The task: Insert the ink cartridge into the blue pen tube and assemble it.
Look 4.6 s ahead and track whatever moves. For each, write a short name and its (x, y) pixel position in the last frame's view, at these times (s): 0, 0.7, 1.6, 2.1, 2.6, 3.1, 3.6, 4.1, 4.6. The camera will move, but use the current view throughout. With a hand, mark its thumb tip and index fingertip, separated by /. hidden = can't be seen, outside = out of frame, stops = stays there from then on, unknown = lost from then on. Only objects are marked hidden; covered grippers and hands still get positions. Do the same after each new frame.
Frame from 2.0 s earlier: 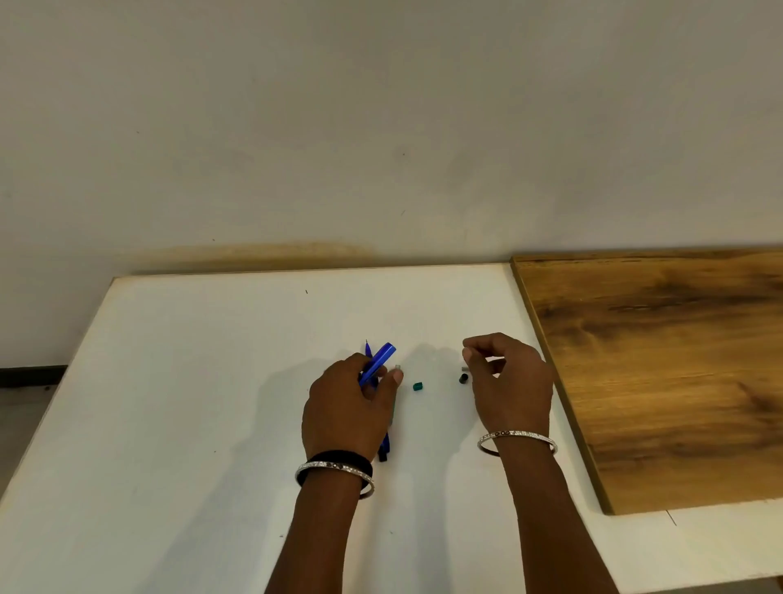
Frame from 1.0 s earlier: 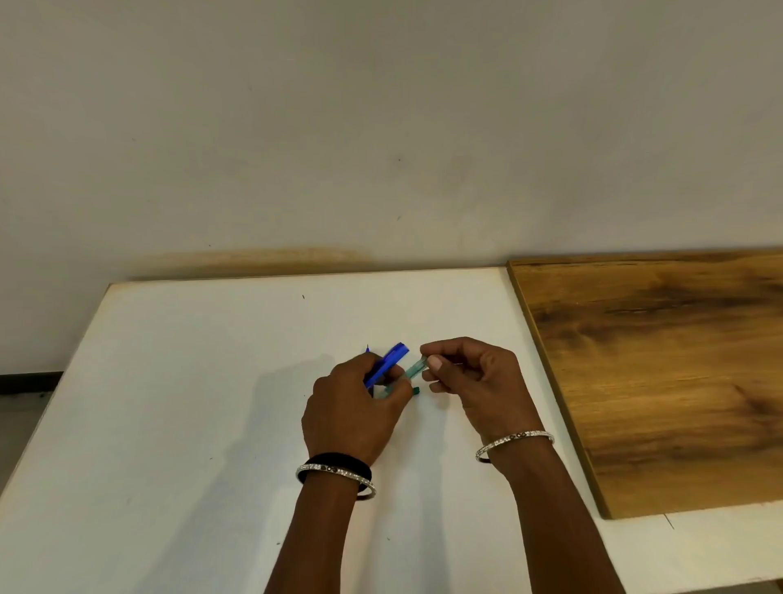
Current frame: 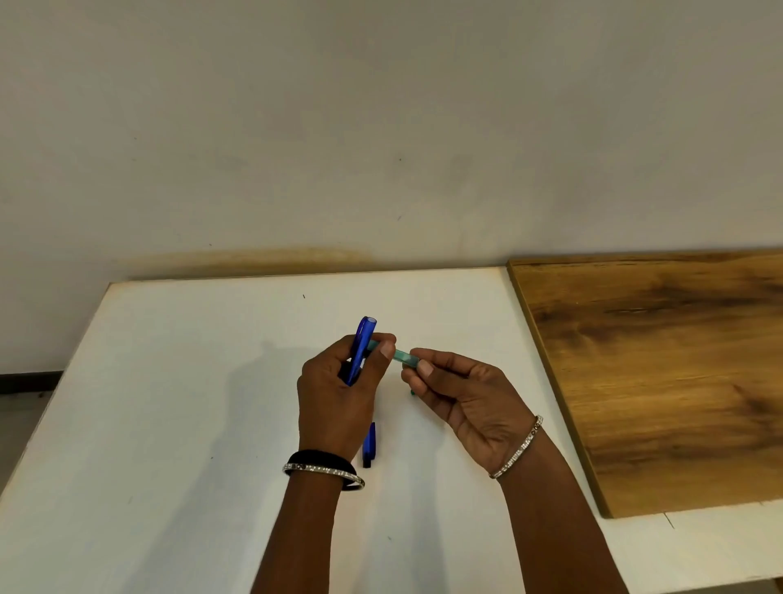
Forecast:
blue mechanical pencil: (357, 360) (375, 371) (376, 373) (374, 372) (359, 375) (384, 386) (388, 382) (389, 369) (391, 371)
translucent green tube: (398, 355) (413, 367) (410, 370) (410, 367) (387, 369) (399, 388) (398, 399) (397, 411) (397, 411)
thin pencil lead refill: hidden hidden hidden (432, 349) (465, 340) (461, 343) (458, 340) (448, 336) (437, 340)
left hand: (389, 343)/(387, 334) (406, 366)/(406, 365) (407, 369)/(407, 365) (402, 367)/(404, 363) (387, 367)/(379, 372) (401, 383)/(386, 395) (406, 372)/(390, 367) (408, 363)/(403, 344) (410, 366)/(406, 347)
right hand: (423, 372)/(412, 355) (445, 347)/(440, 342) (445, 331)/(440, 329) (448, 327)/(443, 331) (495, 321)/(490, 331) (490, 323)/(484, 332) (487, 321)/(480, 330) (480, 312)/(474, 319) (460, 316)/(454, 323)

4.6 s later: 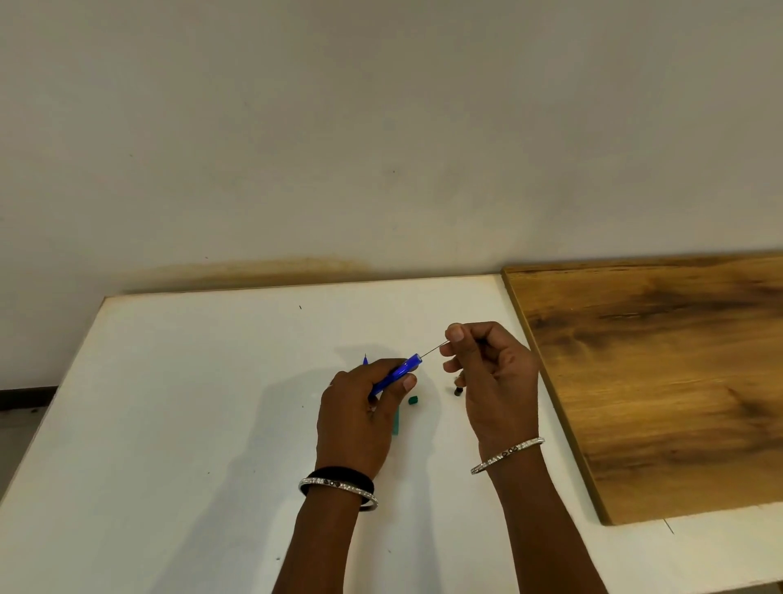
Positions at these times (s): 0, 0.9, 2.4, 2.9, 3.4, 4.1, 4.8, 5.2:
blue mechanical pencil: (389, 381) (388, 378) (392, 389) (389, 387) (388, 386) (398, 383) (400, 377) (451, 367)
small gray eraser plug: (460, 378) (460, 378) (425, 364) (419, 362) (416, 358) hidden hidden hidden
small black end cap: (458, 391) (458, 391) (458, 391) (458, 391) (458, 391) (431, 361) (418, 359) (486, 339)
left hand: (408, 375)/(404, 356) (409, 373)/(407, 354) (411, 384)/(408, 368) (409, 380)/(404, 365) (406, 378)/(403, 365) (415, 378)/(419, 368) (412, 369)/(426, 379) (422, 389)/(429, 382)
right hand: (457, 325)/(451, 332) (470, 380)/(463, 361) (427, 372)/(433, 357) (429, 370)/(427, 357) (446, 394)/(456, 375) (437, 366)/(437, 349) (424, 362)/(419, 345) (492, 328)/(470, 332)

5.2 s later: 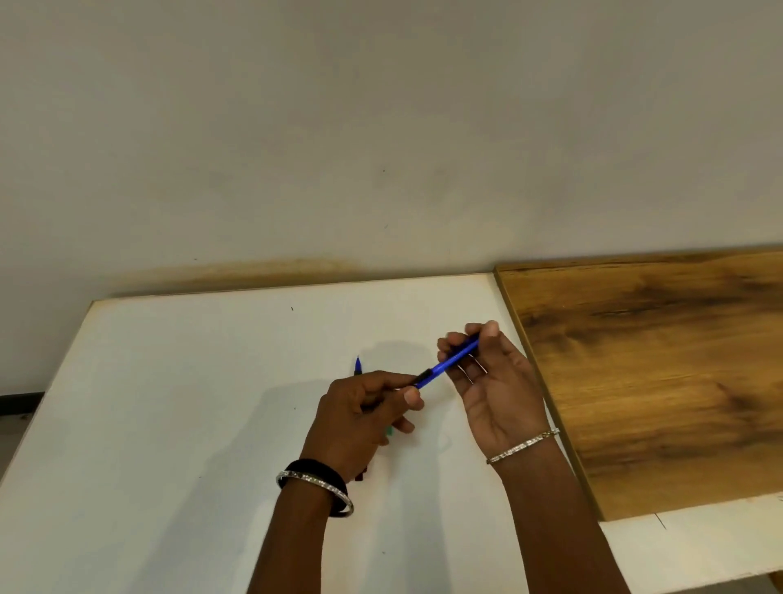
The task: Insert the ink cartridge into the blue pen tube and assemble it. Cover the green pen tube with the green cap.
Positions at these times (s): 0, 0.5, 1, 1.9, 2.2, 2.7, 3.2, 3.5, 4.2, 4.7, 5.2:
blue mechanical pencil: (443, 366) (491, 389) (501, 389) (500, 383) (502, 383) (505, 382) (489, 367) (432, 380) (362, 353) (338, 403) (339, 402)
small black end cap: (478, 337) (541, 356) (564, 364) (565, 365) (567, 364) (571, 367) (551, 351) (499, 366) (386, 397) (336, 461) hidden
left hand: (414, 389)/(421, 381) (443, 422)/(459, 394) (434, 413)/(445, 405) (427, 404)/(442, 399) (426, 401)/(443, 399) (420, 396)/(439, 398) (394, 380)/(406, 377) (399, 373)/(405, 384) (356, 360)/(364, 359) (343, 386)/(337, 393) (348, 393)/(331, 401)
right hand: (484, 326)/(462, 330) (544, 334)/(528, 352) (545, 342)/(542, 375) (546, 343)/(542, 373) (549, 339)/(542, 374) (561, 343)/(541, 374) (551, 332)/(521, 347) (479, 320)/(437, 336) (371, 358)/(373, 361) (384, 367)/(387, 372) (411, 359)/(414, 365)

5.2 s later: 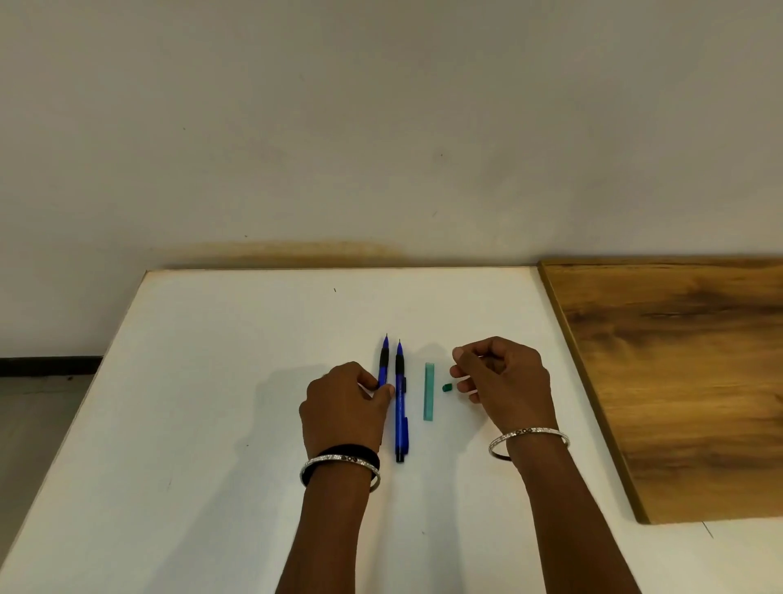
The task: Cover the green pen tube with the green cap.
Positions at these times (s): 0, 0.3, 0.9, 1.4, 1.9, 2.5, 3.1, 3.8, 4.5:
blue mechanical pencil: (382, 386) (374, 389) (384, 351) (384, 351) (384, 351) (384, 351) (384, 351) (382, 395) (383, 401)
translucent green tube: (428, 392) (428, 392) (430, 385) (454, 375) (464, 367) (458, 370) (454, 368) (440, 405) (436, 404)
small green cap: (448, 387) (448, 387) (463, 374) (469, 362) (476, 350) (472, 359) (453, 348) (433, 370) (430, 372)
left hand: (391, 377)/(374, 384) (393, 367)/(368, 373) (440, 385)/(417, 379) (454, 378)/(438, 383) (455, 373)/(451, 371) (445, 374)/(447, 372) (457, 377)/(451, 382) (382, 372)/(367, 375) (383, 370)/(370, 387)
right hand: (457, 348)/(460, 355) (443, 376)/(454, 360) (461, 378)/(469, 372) (485, 359)/(481, 346) (484, 356)/(478, 343) (481, 361)/(473, 347) (452, 367)/(448, 340) (431, 374)/(440, 367) (441, 372)/(438, 368)

